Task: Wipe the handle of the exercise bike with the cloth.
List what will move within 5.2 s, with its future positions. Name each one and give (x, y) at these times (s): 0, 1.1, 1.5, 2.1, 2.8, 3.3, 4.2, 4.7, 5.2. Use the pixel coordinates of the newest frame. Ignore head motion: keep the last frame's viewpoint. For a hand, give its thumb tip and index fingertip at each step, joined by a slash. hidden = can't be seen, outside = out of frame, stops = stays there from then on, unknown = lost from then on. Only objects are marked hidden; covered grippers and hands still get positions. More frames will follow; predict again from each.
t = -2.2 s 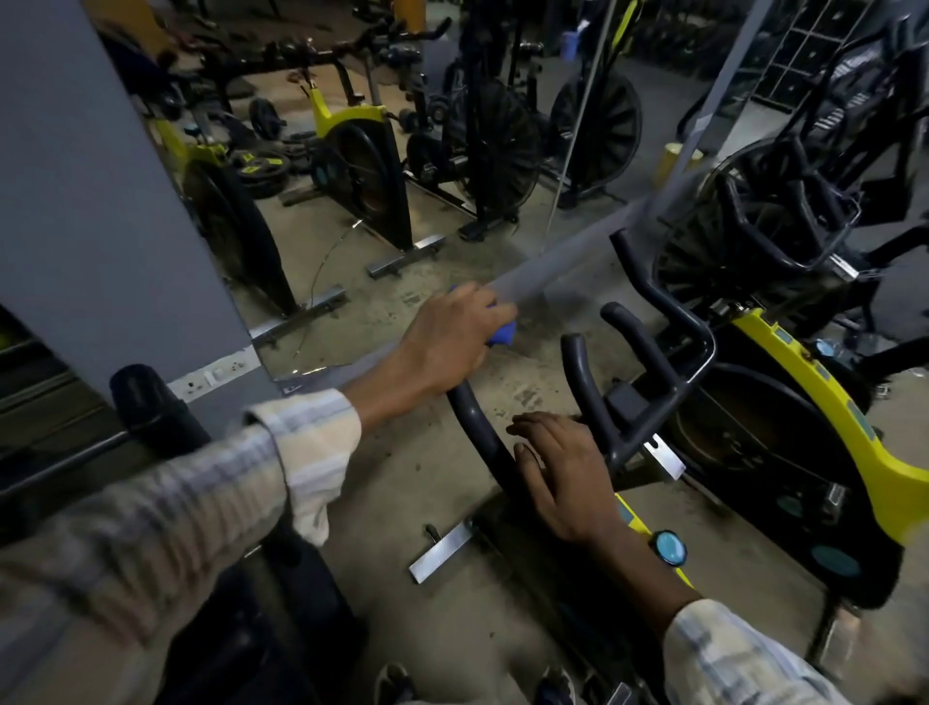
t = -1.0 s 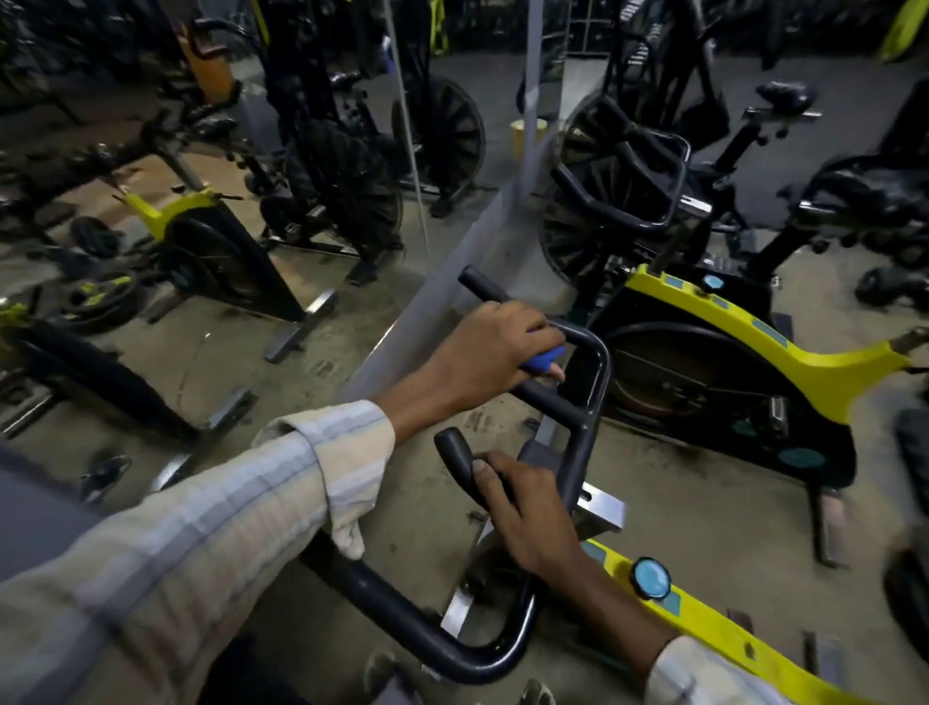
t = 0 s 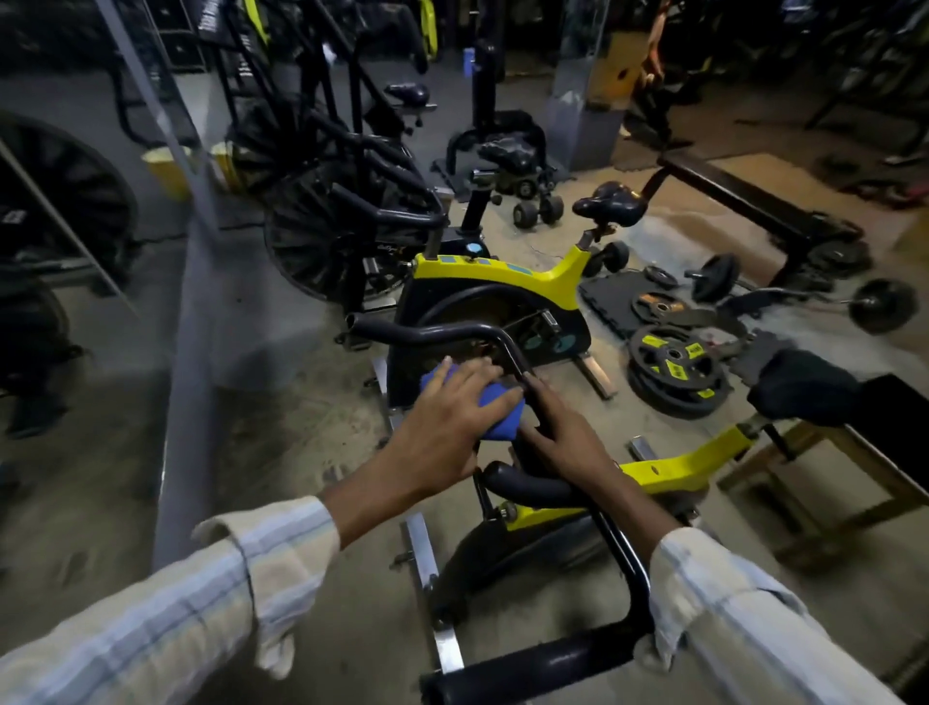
blue cloth: (491, 404) (551, 401) (565, 398) (574, 388) (534, 400) (546, 395) (517, 423) (517, 415) (505, 404)
left hand: (461, 442)/(508, 392) (501, 386)/(523, 371) (508, 373)/(543, 359) (519, 375)/(568, 353) (507, 372)/(523, 379) (558, 381)/(578, 412) (544, 456)/(574, 497) (537, 466)/(540, 507) (537, 459)/(502, 449)
right hand: (517, 417)/(525, 370) (524, 412)/(533, 414) (534, 418)/(545, 408) (525, 373)/(549, 373) (489, 362)/(514, 369) (538, 358)/(548, 371) (504, 385)/(523, 413) (545, 390)/(543, 412) (525, 396)/(499, 405)

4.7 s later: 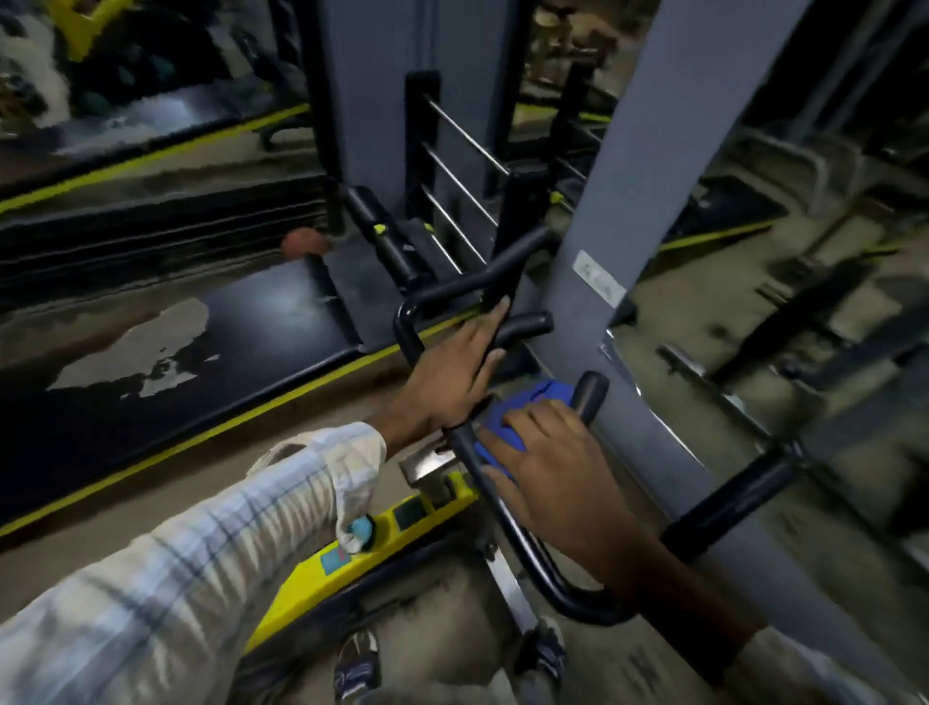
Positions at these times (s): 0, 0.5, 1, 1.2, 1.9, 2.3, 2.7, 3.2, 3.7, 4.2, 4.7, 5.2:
blue cloth: (520, 416) (544, 395) (537, 387) (546, 379) (574, 358) (590, 405) (573, 407) (553, 432) (559, 449) (513, 515) (480, 555) (552, 482)
left hand: (498, 350)/(500, 303) (490, 383)/(542, 326) (490, 378)/(542, 327) (489, 378)/(542, 327) (489, 380)/(541, 325) stops
right hand: (490, 461)/(491, 424) (521, 419)/(547, 411) (505, 440)/(525, 438) (522, 407)/(544, 409) (557, 356)/(603, 366) (619, 399)/(618, 403) (532, 404)/(616, 393) (496, 411)/(591, 434) (519, 442)/(602, 433) (592, 396)/(586, 412) (468, 488)/(547, 475) (466, 509)/(525, 463)

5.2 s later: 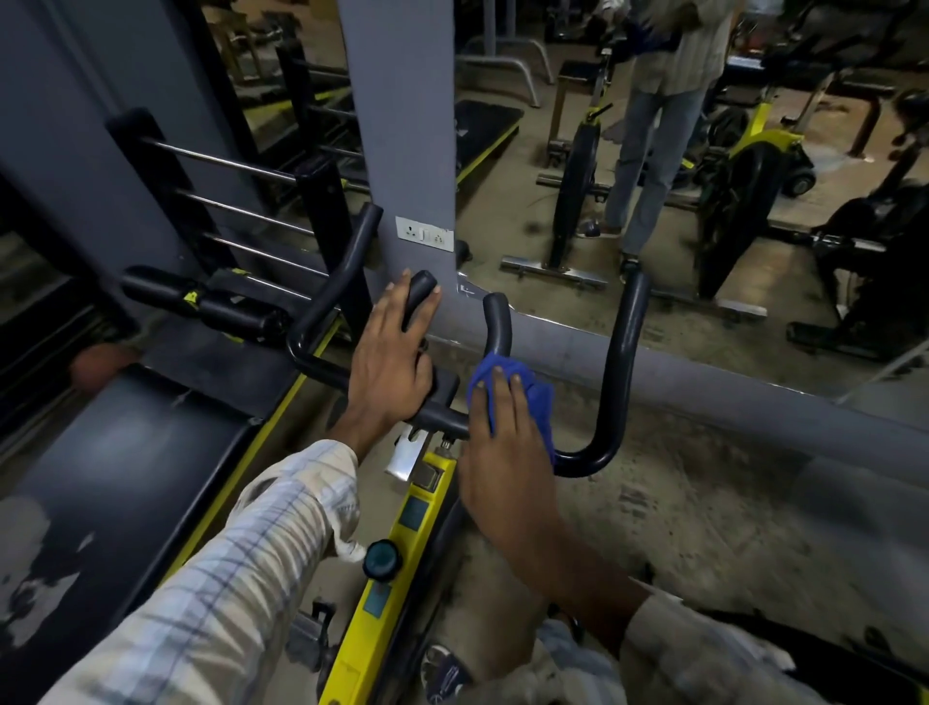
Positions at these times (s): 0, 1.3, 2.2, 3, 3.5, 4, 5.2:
blue cloth: (514, 394) (512, 436) (565, 455) (613, 407) (601, 351) (605, 347) (627, 300)
left hand: (420, 356)/(430, 287) (439, 351)/(440, 301) (519, 383)/(504, 324) (528, 388)/(509, 329) (522, 388)/(505, 329) (528, 386)/(508, 314) (524, 378)/(510, 294)
right hand: (465, 461)/(485, 395) (512, 468)/(522, 419) (568, 484)/(548, 431) (590, 399)/(588, 390) (598, 362)/(598, 355) (591, 353)/(600, 351) (590, 333)/(607, 301)

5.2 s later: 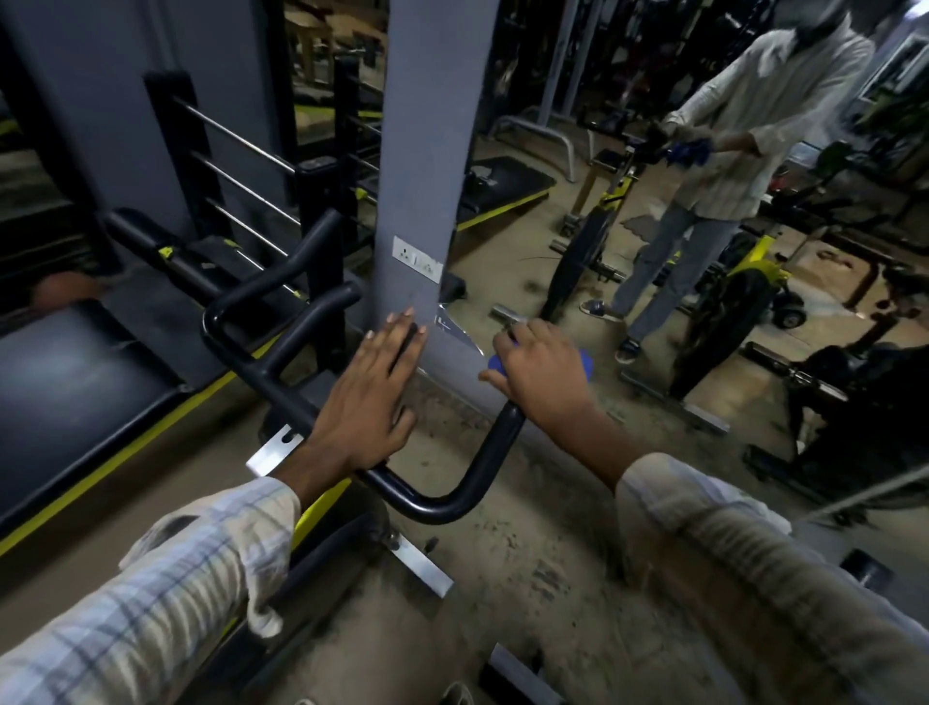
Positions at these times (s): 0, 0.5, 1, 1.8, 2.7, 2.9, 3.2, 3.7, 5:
blue cloth: (534, 365) (532, 329) (537, 349) (524, 403) (519, 394) (511, 388) (505, 410) (522, 389) (455, 472)
right hand: (494, 387)/(517, 361) (537, 340)/(542, 325) (514, 379)/(513, 350) (510, 368)/(564, 365) (487, 401)/(558, 383) (502, 373)/(561, 370) (472, 414)/(533, 407) (493, 413)/(556, 396) (432, 467)/(508, 465)

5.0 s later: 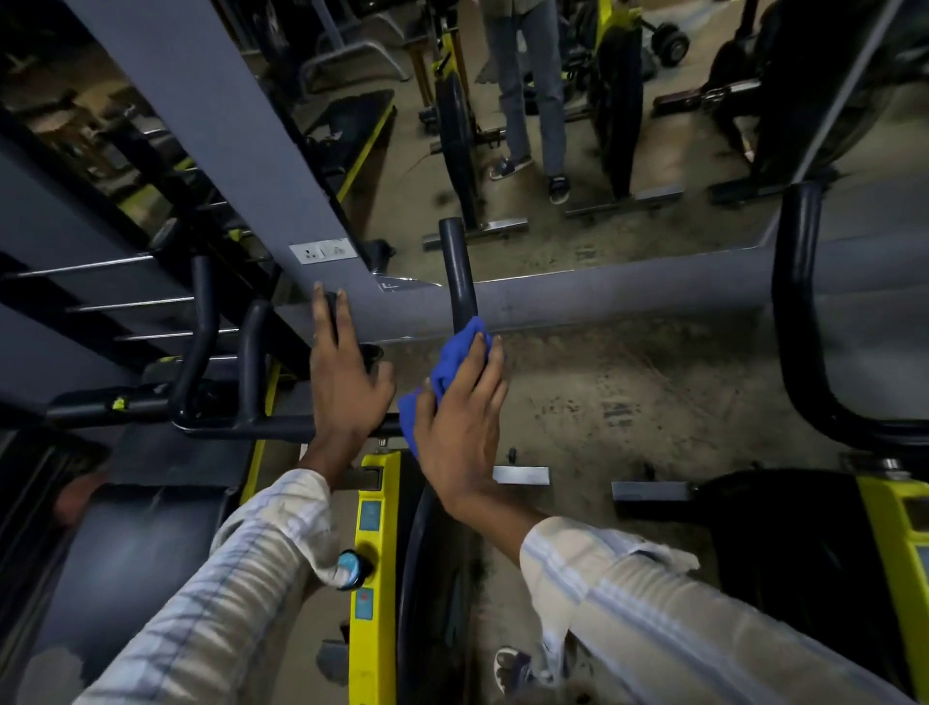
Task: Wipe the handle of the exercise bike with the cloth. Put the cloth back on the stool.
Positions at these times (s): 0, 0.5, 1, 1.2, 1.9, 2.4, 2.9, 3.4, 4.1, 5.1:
blue cloth: (447, 375) (465, 406) (463, 381) (464, 381) (463, 373) (462, 378) (454, 379) (452, 414) (373, 415) (352, 670)
left hand: (381, 362)/(339, 295) (381, 364)/(343, 296) (382, 364)/(342, 295) (381, 364)/(342, 297) (381, 365)/(342, 295) (381, 366)/(341, 295) (381, 365)/(341, 296) (384, 374)/(344, 310) (318, 379)/(341, 403) (319, 701)/outside
right hand: (428, 386)/(483, 338) (430, 447)/(408, 403) (463, 438)/(446, 410) (445, 419)/(430, 403) (477, 421)/(448, 394) (444, 431)/(445, 390) (428, 361)/(437, 303) (431, 397)/(440, 343) (345, 409)/(323, 307) (325, 664)/(325, 638)

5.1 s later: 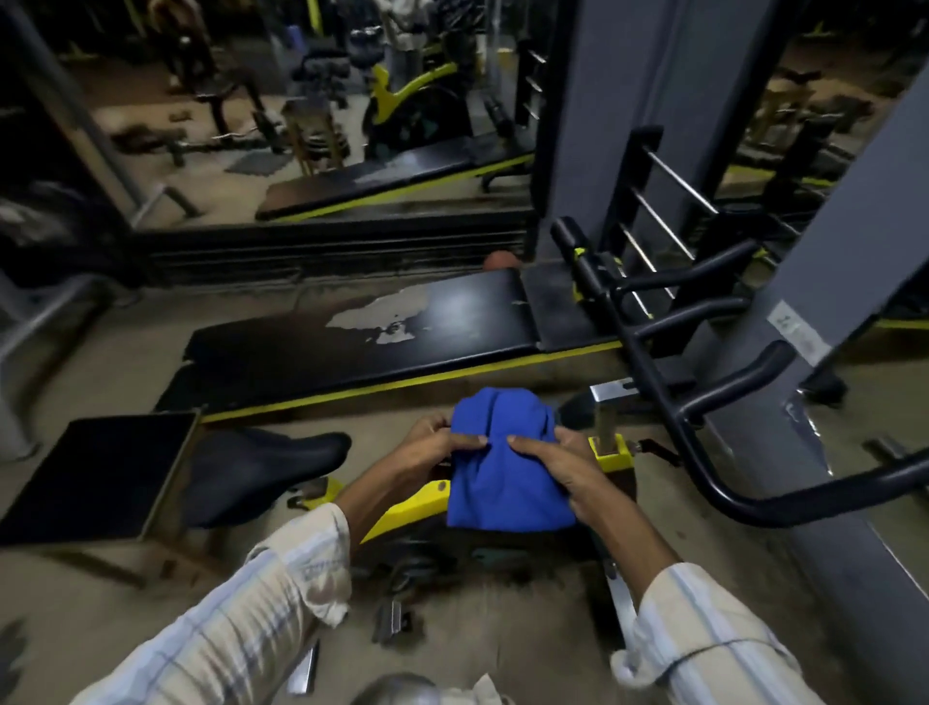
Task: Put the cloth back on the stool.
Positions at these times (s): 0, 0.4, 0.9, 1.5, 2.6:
blue cloth: (505, 461) (337, 485) (106, 541) outside (104, 469)
left hand: (491, 443)/(478, 433) (305, 488)/(299, 473) (54, 550)/(56, 544) outside (73, 496)/(80, 467)
right hand: (508, 441)/(516, 437) (334, 471)/(352, 456) (103, 522)/(126, 503) outside/(15, 480) (118, 474)/(125, 455)

